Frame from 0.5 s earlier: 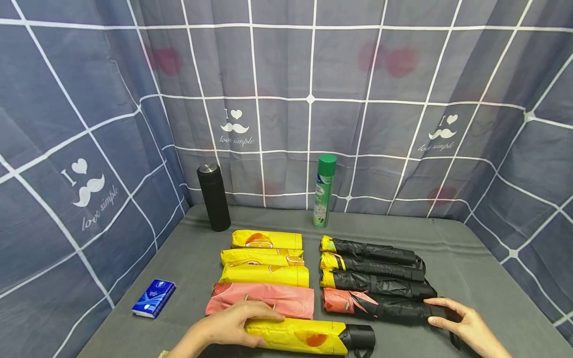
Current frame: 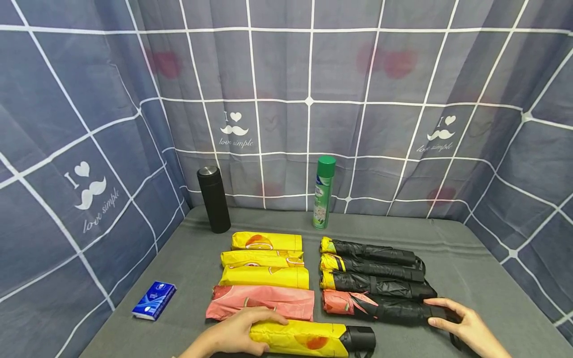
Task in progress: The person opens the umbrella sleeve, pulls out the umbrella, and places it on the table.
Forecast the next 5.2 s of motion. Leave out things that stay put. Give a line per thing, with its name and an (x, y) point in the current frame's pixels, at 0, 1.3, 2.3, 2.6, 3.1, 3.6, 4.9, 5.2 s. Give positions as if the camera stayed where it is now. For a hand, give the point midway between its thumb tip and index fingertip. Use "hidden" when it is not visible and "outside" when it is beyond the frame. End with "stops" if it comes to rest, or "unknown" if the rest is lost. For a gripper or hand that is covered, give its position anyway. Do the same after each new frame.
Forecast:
yellow fruit-print umbrella sleeve: (298, 338) (297, 301) (308, 290) (302, 289) (301, 288) (299, 297) (284, 299) (283, 297)
black folded umbrella with yellow tip: (358, 340) (361, 304) (375, 292) (375, 292) (375, 292) (380, 301) (384, 306) (384, 305)
left hand: (274, 340) (273, 305) (280, 289) (275, 286) (275, 286) (261, 291) (239, 292) (238, 293)
right hand: (426, 311) (424, 294) (373, 289) (385, 291) (384, 296) (400, 304) (420, 317) (420, 315)

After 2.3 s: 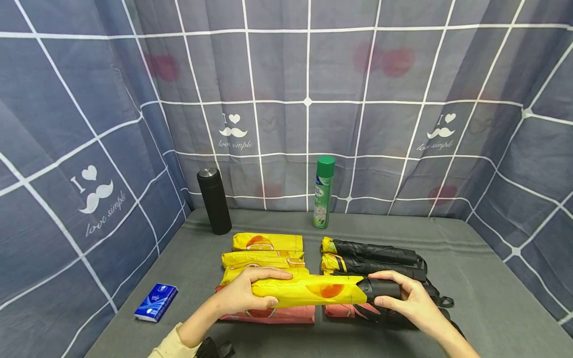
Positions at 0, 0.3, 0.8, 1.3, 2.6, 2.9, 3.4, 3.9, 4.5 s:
yellow fruit-print umbrella sleeve: (308, 290) (303, 290) (301, 289) (299, 297) (284, 300) (283, 298) (271, 305) (267, 320) (263, 337)
black folded umbrella with yellow tip: (376, 291) (376, 292) (376, 292) (381, 301) (386, 306) (386, 305) (388, 311) (389, 327) (390, 331)
left hand: (280, 290) (275, 287) (274, 287) (260, 293) (239, 294) (238, 294) (228, 300) (225, 313) (228, 326)
right hand: (373, 289) (385, 291) (384, 297) (400, 304) (420, 317) (421, 315) (431, 322) (432, 333) (429, 337)

